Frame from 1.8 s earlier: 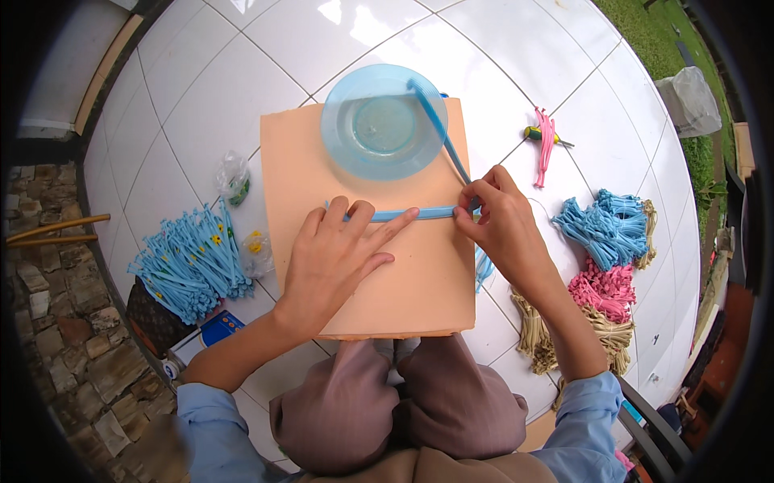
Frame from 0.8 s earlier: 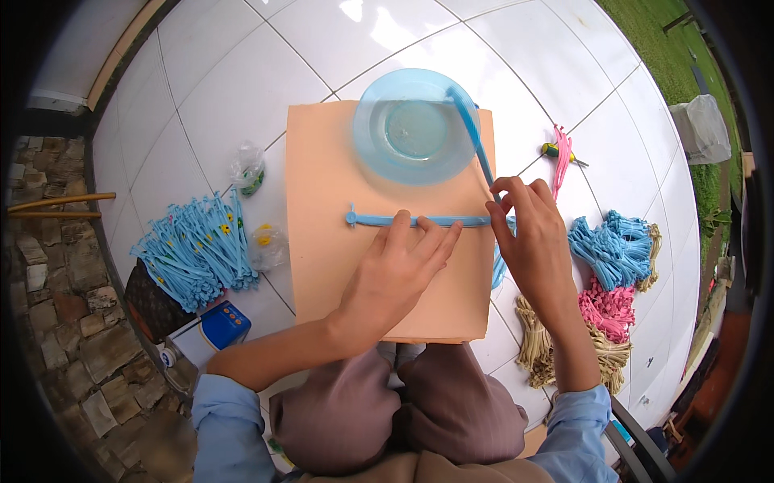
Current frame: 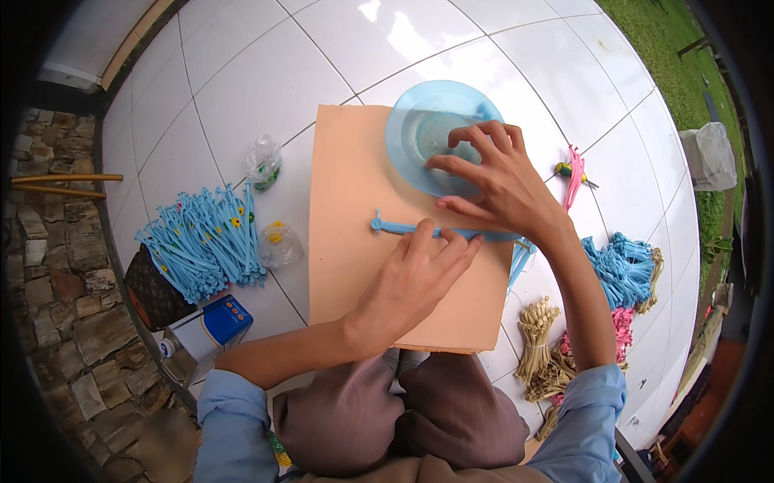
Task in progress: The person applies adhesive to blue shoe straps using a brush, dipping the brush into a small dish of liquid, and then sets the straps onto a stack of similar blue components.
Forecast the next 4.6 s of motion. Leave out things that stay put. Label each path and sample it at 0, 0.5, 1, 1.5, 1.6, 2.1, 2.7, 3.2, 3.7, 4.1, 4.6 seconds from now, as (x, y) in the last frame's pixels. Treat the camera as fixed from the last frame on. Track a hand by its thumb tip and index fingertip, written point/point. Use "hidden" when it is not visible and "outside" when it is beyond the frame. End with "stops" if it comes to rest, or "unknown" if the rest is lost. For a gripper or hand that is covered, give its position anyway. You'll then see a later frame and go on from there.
bunch of blue shoe straps: (484, 235) (485, 236) (486, 236) (498, 241) (509, 254) outside (412, 243) (380, 265) stops
blue and white metal adhesive can: (207, 333) (207, 333) (207, 333) (207, 333) (207, 333) (207, 333) (207, 333) (207, 333) (207, 326) (236, 303) (258, 281)
small blue and white can cap: (167, 348) (167, 348) (167, 348) (167, 348) (167, 348) (167, 348) (167, 348) (167, 348) (167, 348) (184, 333) (197, 325)
left hand: (436, 268)/(472, 237) (436, 267)/(473, 237) (435, 261)/(454, 229) (435, 252)/(456, 224) (427, 254)/(446, 223) unknown
right hand: (446, 201)/(435, 159) (446, 199)/(437, 163) (510, 204)/(527, 181) (531, 221)/(552, 202) (544, 231)/(566, 212) (582, 295)/(739, 172) (443, 232)/(433, 218) (308, 216)/(329, 203) (219, 336)/(184, 308) (226, 348)/(171, 323) (245, 344)/(183, 313)

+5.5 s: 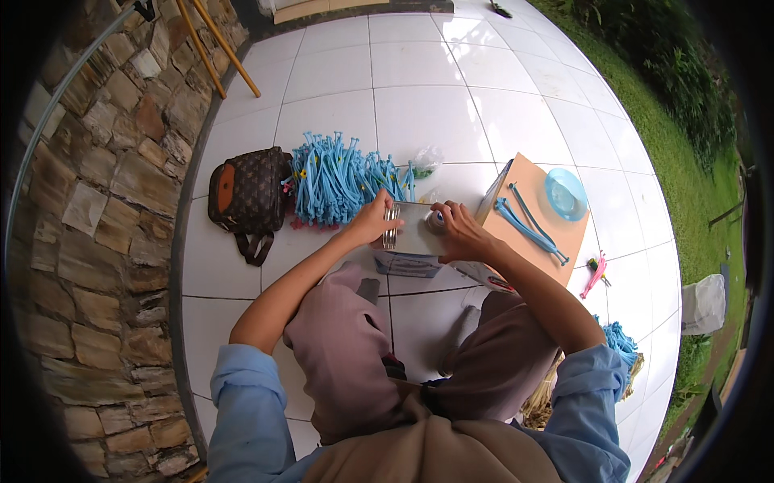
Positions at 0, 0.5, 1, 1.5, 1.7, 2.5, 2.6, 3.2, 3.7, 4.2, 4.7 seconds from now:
blue and white metal adhesive can: (410, 238) (412, 241) (417, 243) (419, 242) (414, 242) (407, 218) (399, 196) (370, 175) (390, 128) (483, 106) (501, 118)
small blue and white can cap: (437, 219) (437, 220) (462, 218) (494, 235) (506, 241) stops
left hand: (407, 224)/(388, 206) (419, 206)/(417, 180) (428, 234)/(436, 212) (431, 213)/(430, 195) (412, 207)/(386, 180) (392, 174)/(363, 145) (376, 157)/(340, 131) (330, 125)/(285, 113) (265, 103)/(300, 100) (392, 116)/(423, 123) (435, 95)/(433, 107)
right hand: (443, 259)/(434, 207) (433, 231)/(439, 200) (468, 224)/(458, 207) (483, 249)/(489, 208) (431, 260)/(429, 188) (422, 236)/(413, 155) (426, 220)/(458, 128) (377, 208)/(425, 118) (383, 143)/(470, 89) (512, 116)/(592, 104) (545, 154)/(597, 164)

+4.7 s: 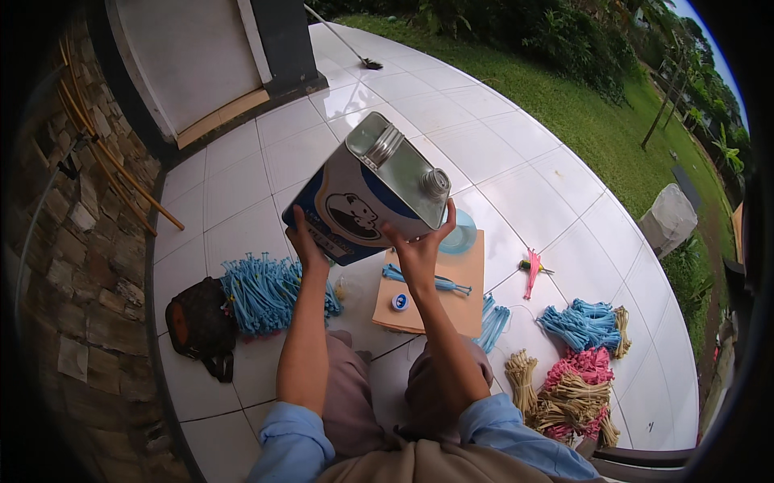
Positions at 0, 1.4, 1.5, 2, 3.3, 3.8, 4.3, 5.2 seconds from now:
blue and white metal adhesive can: (365, 193) (396, 175) (396, 171) (411, 176) (402, 189) (398, 180) (393, 185) (390, 189)
left hand: (295, 206)/(304, 211) (372, 143)/(326, 133) (374, 139)/(327, 129) (398, 140)/(351, 127) (380, 164)/(337, 152) (365, 148)/(331, 141) (355, 154)/(322, 151) (354, 157)/(324, 152)
right hand: (384, 224)/(449, 199) (418, 213)/(433, 221) (418, 212)/(432, 220) (433, 213)/(442, 226) (429, 223)/(439, 233) (421, 214)/(436, 222) stops

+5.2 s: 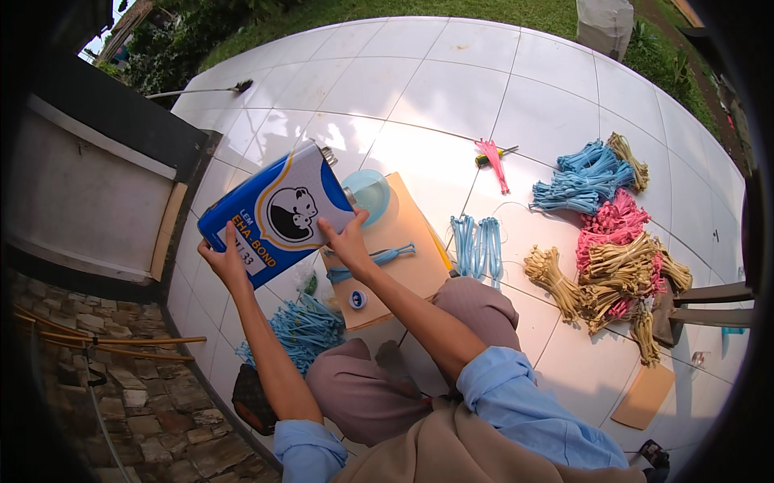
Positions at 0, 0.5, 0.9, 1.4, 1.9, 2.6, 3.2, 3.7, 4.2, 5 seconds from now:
blue and white metal adhesive can: (278, 215) (278, 219) (279, 218) (281, 228) (284, 237) (281, 225) (285, 227) (273, 232) (220, 292) (328, 354)
left hand: (227, 220)/(211, 232) (228, 227)/(215, 239) (228, 228)/(218, 239) (236, 257)/(234, 268) (243, 270)/(248, 284) (233, 238)/(223, 250) (238, 245)/(230, 258) (243, 282)/(263, 259) (241, 318)/(237, 286) (302, 347)/(289, 338)
right hand: (319, 218)/(346, 206) (319, 221)/(346, 208) (319, 220)/(346, 208) (311, 227)/(341, 204) (303, 236)/(333, 205) (321, 223)/(350, 210) (319, 227)/(350, 210) (284, 246)/(284, 200) (226, 343)/(190, 267) (335, 371)/(330, 321)

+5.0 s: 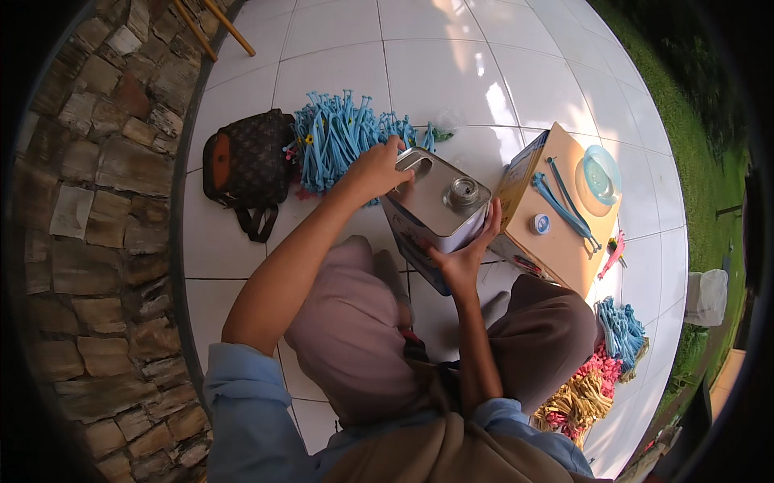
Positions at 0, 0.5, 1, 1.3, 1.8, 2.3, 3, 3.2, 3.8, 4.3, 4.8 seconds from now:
blue and white metal adhesive can: (437, 215) (443, 211) (438, 221) (450, 224) (447, 233) (444, 236) (446, 219) (438, 221) (259, 202) (279, 251) (272, 244)
small blue and white can cap: (541, 223) (541, 223) (541, 223) (541, 220) (492, 240) (476, 242) (476, 232) (469, 235) (259, 176) (268, 225) (260, 221)
left hand: (415, 176)/(400, 149) (424, 196)/(422, 163) (420, 219)/(413, 191) (454, 213)/(457, 162) (448, 229)/(470, 178) (442, 230)/(466, 184) (431, 209)/(441, 173) (420, 207)/(432, 173) (223, 218)/(193, 221) (252, 261)/(232, 268) (247, 235)/(234, 244)
right hand: (426, 238)/(496, 202) (434, 248)/(501, 220) (474, 277)/(511, 234) (537, 219)/(548, 203) (483, 249)/(491, 226) (478, 249)/(479, 231) (432, 261)/(496, 233) (428, 258)/(488, 231) (301, 234)/(283, 126) (307, 261)/(275, 193) (356, 239)/(326, 193)

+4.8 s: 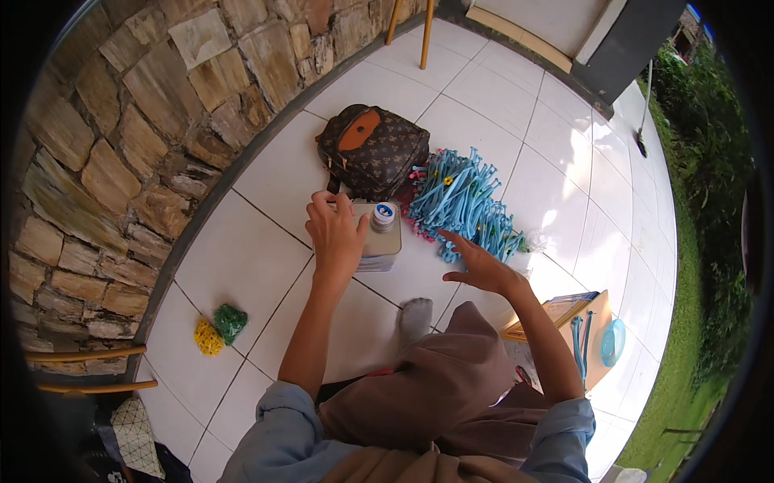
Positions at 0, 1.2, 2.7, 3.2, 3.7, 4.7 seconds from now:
bunch of blue shoe straps: (580, 344) (606, 358) (621, 344) (626, 350) (628, 353) (646, 419)
blue and white metal adhesive can: (369, 237) (382, 257) stops
left hand: (363, 214)/(348, 212) (619, 344)/(590, 345) (635, 326)/(632, 279) (625, 335)/(620, 333) (626, 348)/(622, 339) (641, 376)/(647, 368)
right hand: (443, 282)/(442, 232) (597, 371)/(609, 360) (626, 350)/(640, 345) (642, 365)/(647, 347) (631, 362)/(635, 340) (643, 430)/(656, 426)

